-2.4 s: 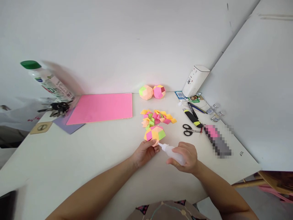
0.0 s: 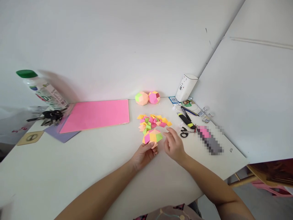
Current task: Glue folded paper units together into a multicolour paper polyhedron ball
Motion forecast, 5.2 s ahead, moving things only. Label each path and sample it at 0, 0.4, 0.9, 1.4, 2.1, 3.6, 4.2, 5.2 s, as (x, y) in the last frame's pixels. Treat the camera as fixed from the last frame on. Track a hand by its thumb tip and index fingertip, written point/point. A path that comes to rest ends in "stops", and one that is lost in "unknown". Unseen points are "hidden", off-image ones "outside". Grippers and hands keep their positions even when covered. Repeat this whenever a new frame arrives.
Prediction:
orange folded paper unit: (168, 123) (167, 131) (165, 141) (158, 145) (158, 147) stops
left hand: (155, 142)/(152, 147) (154, 141)/(152, 146) (153, 139)/(154, 143) (152, 141)/(152, 145) (154, 141)/(153, 148) (156, 142)/(158, 148) (158, 144)/(158, 151) (158, 144)/(161, 145)
right hand: (168, 139)/(163, 131) (169, 125)/(165, 124) (167, 137)/(167, 136) (158, 148)/(159, 143) (158, 147)/(162, 149) (158, 148)/(160, 147) (158, 148)/(156, 147) (159, 147)/(160, 150)

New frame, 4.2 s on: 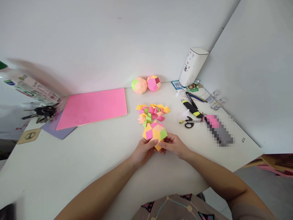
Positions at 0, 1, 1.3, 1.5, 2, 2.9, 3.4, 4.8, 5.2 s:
small glue bottle: (184, 116) (184, 116) (184, 116) (184, 116) (184, 116) (184, 116) (184, 116) (183, 118) (178, 138)
left hand: (158, 140)/(159, 147) (159, 139)/(163, 140) (159, 139)/(163, 141) (159, 139)/(162, 143) (159, 139)/(161, 143) (161, 145)/(166, 144) (158, 146)/(156, 146) (158, 143)/(152, 146) (157, 144)/(155, 143)
right hand: (159, 144)/(157, 141) (160, 143)/(162, 145) (159, 143)/(162, 144) (160, 143)/(161, 144) (160, 143)/(162, 144) (160, 142)/(161, 144) (177, 127)/(175, 134) (179, 121)/(184, 112) (179, 142)/(178, 130)

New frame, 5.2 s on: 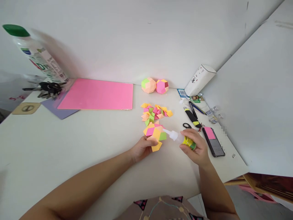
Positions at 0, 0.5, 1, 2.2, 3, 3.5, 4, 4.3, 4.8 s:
small glue bottle: (183, 140) (182, 142) (179, 145) (181, 147) (181, 147) (181, 147) (183, 143) (182, 136) (176, 139)
left hand: (159, 143)/(156, 142) (158, 144)/(150, 144) (159, 144)/(157, 142) (160, 145)/(161, 141) (161, 147)/(160, 143) (161, 146)/(162, 142) (160, 146)/(160, 144) (160, 146)/(160, 145) (161, 147)/(163, 140)
right hand: (181, 145)/(183, 133) (180, 146)/(182, 134) (175, 151)/(181, 136) (177, 151)/(182, 142) (177, 152)/(181, 143) (177, 152)/(181, 143) (180, 144)/(183, 137) (182, 133)/(182, 131) (178, 132)/(176, 132)

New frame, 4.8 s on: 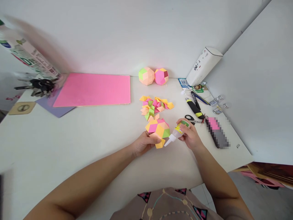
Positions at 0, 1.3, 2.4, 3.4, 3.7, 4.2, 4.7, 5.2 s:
left hand: (162, 141)/(164, 133) (160, 139)/(163, 133) (159, 138)/(149, 139) (159, 137)/(154, 139) (159, 137)/(163, 129) (159, 137)/(155, 138) (158, 137)/(149, 139) (158, 137)/(152, 138)
right hand: (179, 124)/(178, 124) (181, 126)/(179, 124) (181, 133)/(180, 127) (184, 129)/(182, 126) (182, 130)/(180, 126) (183, 130)/(181, 126) (183, 132)/(182, 127) (186, 133)/(185, 126)

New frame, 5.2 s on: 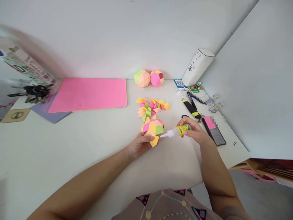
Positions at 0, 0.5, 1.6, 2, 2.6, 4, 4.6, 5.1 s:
partly built multicolour paper ball: (152, 128) (153, 128) (153, 127) (153, 127) (152, 127) (148, 124) stops
small glue bottle: (179, 131) (179, 132) (177, 130) (177, 131) (177, 131) (176, 118) (174, 116) (174, 116)
orange folded paper unit: (154, 141) (154, 142) (154, 141) (154, 141) (154, 141) (153, 135) stops
pink folded paper unit: hidden hidden hidden hidden hidden (162, 124) (162, 127) (164, 133)
left hand: (155, 138)/(149, 139) (156, 138)/(144, 141) (156, 137)/(145, 140) (156, 137)/(146, 141) (156, 136)/(152, 138) (153, 131)/(152, 127) (154, 132)/(152, 132) (154, 132)/(155, 127)
right hand: (182, 132)/(181, 126) (181, 134)/(181, 127) (177, 135)/(181, 133) (177, 136)/(182, 136) (178, 136)/(181, 143) (175, 127)/(180, 113) (164, 128)/(158, 126) (164, 131)/(163, 128)

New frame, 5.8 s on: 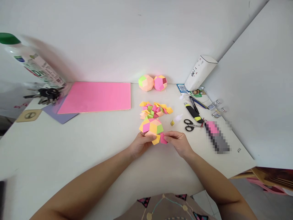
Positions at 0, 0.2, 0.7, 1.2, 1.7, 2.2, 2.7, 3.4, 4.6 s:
partly built multicolour paper ball: (152, 128) (151, 128) (151, 128) (152, 128) (152, 129) (153, 130) (153, 130) (155, 130) (158, 132)
left hand: (158, 136)/(158, 132) (158, 136)/(159, 133) (157, 136)/(160, 133) (158, 137)/(160, 135) (159, 138)/(161, 135) (159, 139)/(161, 136) (160, 139)/(161, 136) (158, 139)/(163, 133) (161, 141)/(164, 138)
right hand: (164, 137)/(164, 135) (165, 137)/(164, 134) (164, 137)/(164, 135) (165, 137)/(163, 135) (163, 139)/(162, 138) (162, 140)/(162, 138) (162, 138)/(163, 137) (164, 137)/(165, 137) (163, 140)/(166, 141)

